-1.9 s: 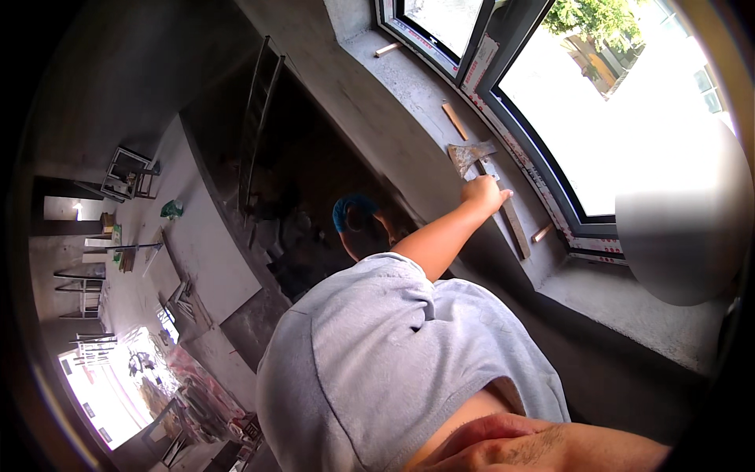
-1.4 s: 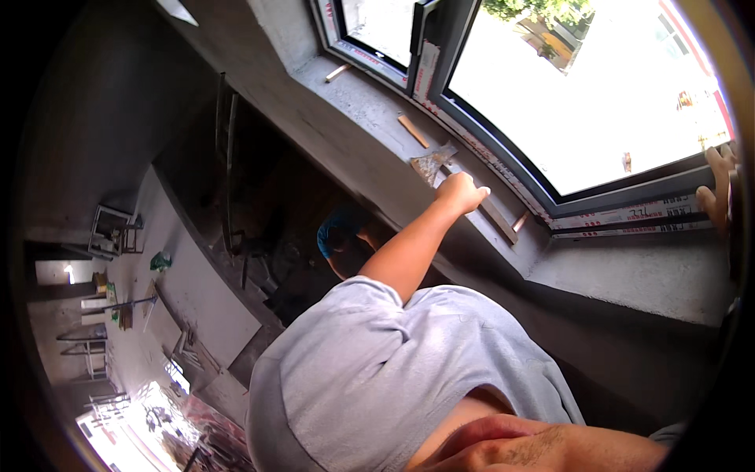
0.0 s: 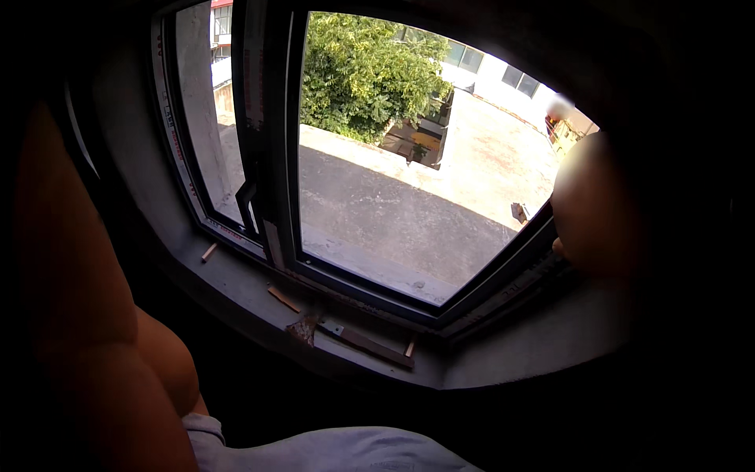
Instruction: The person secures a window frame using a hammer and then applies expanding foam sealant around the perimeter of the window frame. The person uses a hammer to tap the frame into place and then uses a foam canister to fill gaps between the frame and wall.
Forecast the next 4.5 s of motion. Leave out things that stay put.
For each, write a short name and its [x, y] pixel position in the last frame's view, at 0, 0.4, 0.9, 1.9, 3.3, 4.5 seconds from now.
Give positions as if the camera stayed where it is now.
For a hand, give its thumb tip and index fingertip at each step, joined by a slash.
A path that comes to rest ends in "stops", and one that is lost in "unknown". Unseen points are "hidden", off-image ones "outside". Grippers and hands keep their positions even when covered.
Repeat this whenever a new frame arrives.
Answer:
hatchet-style hammer with rusty head: [344, 336] [344, 336] [335, 341] [325, 236] [563, 107] [553, 112]
left hand: [260, 248]/[240, 220] [359, 330]/[353, 315] [376, 359]/[357, 346] [368, 315]/[353, 310] [557, 113]/[550, 115] [559, 119]/[549, 123]
right hand: [572, 240]/[580, 202] [567, 212]/[572, 179] [572, 239]/[580, 200] [568, 234]/[572, 194] [573, 279]/[579, 219] [583, 284]/[587, 223]

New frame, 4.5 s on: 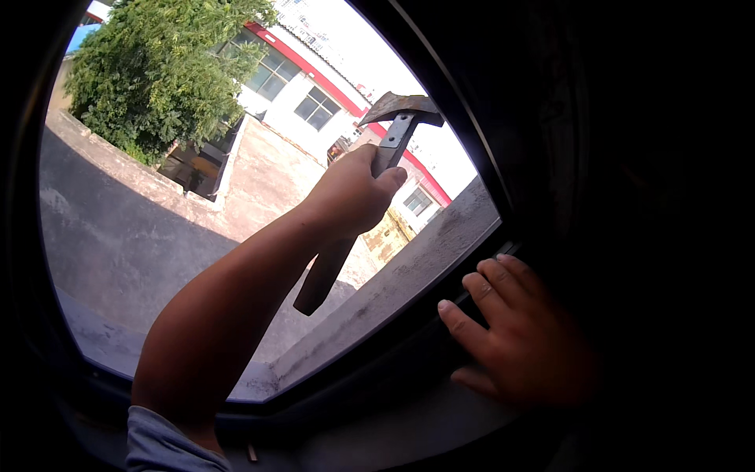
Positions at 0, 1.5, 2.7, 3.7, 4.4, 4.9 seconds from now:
hatchet-style hammer with rusty head: [385, 159] [173, 455] [383, 429] [490, 235] [183, 456] [144, 434]
left hand: [400, 172]/[379, 173] outside/[184, 469] [207, 464]/[188, 441] [198, 417]/[178, 376] outside outside
right hand: [458, 373]/[452, 308] [352, 421]/[342, 375] [348, 454]/[321, 447] [457, 280]/[409, 284] [207, 467]/[206, 446] [157, 442]/[154, 424]

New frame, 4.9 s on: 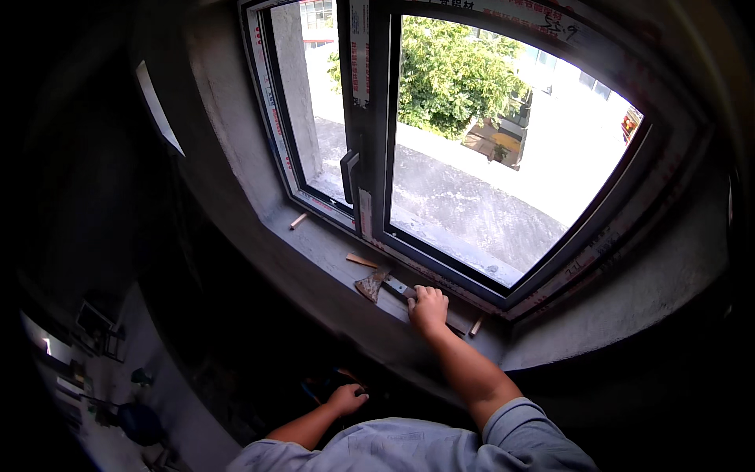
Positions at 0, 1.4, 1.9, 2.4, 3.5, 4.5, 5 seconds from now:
right hand: [409, 305]/[417, 293] [462, 342]/[479, 323] [466, 338]/[480, 319] [466, 339]/[480, 320] [453, 351]/[476, 320] [466, 336]/[482, 311] [463, 336]/[480, 310]

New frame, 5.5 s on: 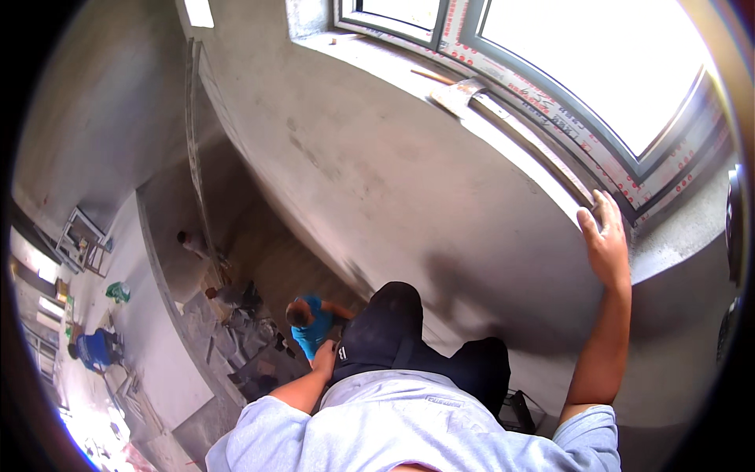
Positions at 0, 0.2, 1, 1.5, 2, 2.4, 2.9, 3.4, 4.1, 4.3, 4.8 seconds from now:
hatchet-style hammer with rusty head: [507, 124] [511, 128] [457, 164] [306, 276] [310, 351] [319, 363] [324, 372] stops
left hand: [338, 344]/[335, 345] [338, 332]/[332, 335] [442, 228]/[443, 205] [324, 298]/[316, 298] [317, 367]/[316, 371] [325, 377]/[325, 383] [324, 389]/[326, 394] [326, 403]/[323, 407] [324, 401]/[326, 405] [328, 400]/[330, 404] [327, 396]/[327, 399]
right hand: [578, 216]/[597, 192] [581, 207]/[595, 195] [486, 246]/[495, 240] [554, 228]/[563, 209] [553, 196]/[570, 169] [563, 196]/[575, 166] stops

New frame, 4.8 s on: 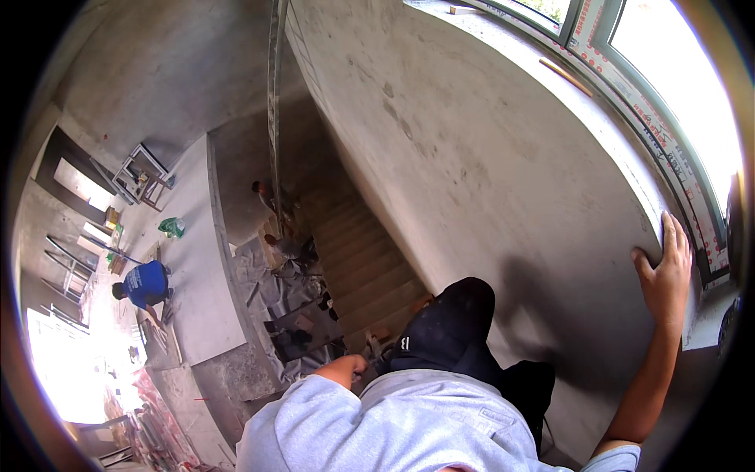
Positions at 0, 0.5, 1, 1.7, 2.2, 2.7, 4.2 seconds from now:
left hand: [362, 371]/[362, 375] [364, 373]/[366, 376] [366, 373]/[366, 374] [367, 371]/[367, 373] [366, 373]/[364, 374] [367, 376]/[364, 376] [392, 341]/[396, 339]

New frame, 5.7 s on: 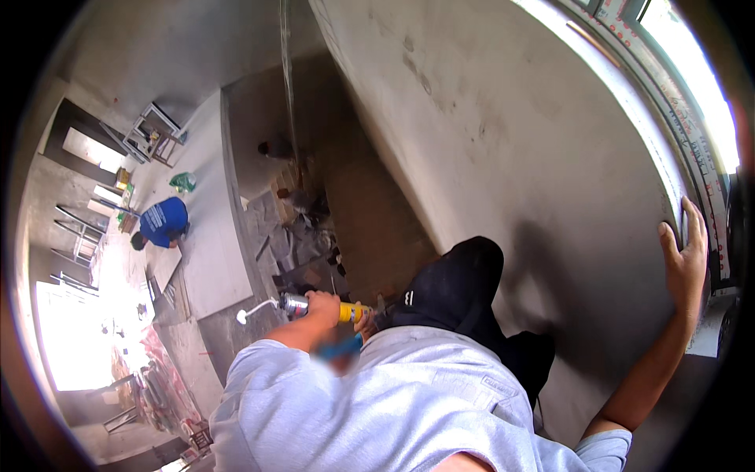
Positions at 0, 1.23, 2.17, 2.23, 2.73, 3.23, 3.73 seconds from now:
yellow foam canister with applicator gun: [330, 309] [533, 388] [570, 394] [570, 397] [605, 441] hidden hidden
left hand: [331, 315]/[331, 301] [493, 385]/[561, 380] [551, 430]/[611, 410] [553, 431]/[613, 412] [551, 428]/[619, 370] [571, 309]/[586, 249] [635, 212]/[656, 156]
right hand: [667, 224]/[689, 198] [510, 301]/[511, 259] [546, 275]/[565, 253] [553, 279]/[570, 254] [565, 354]/[610, 304] unknown

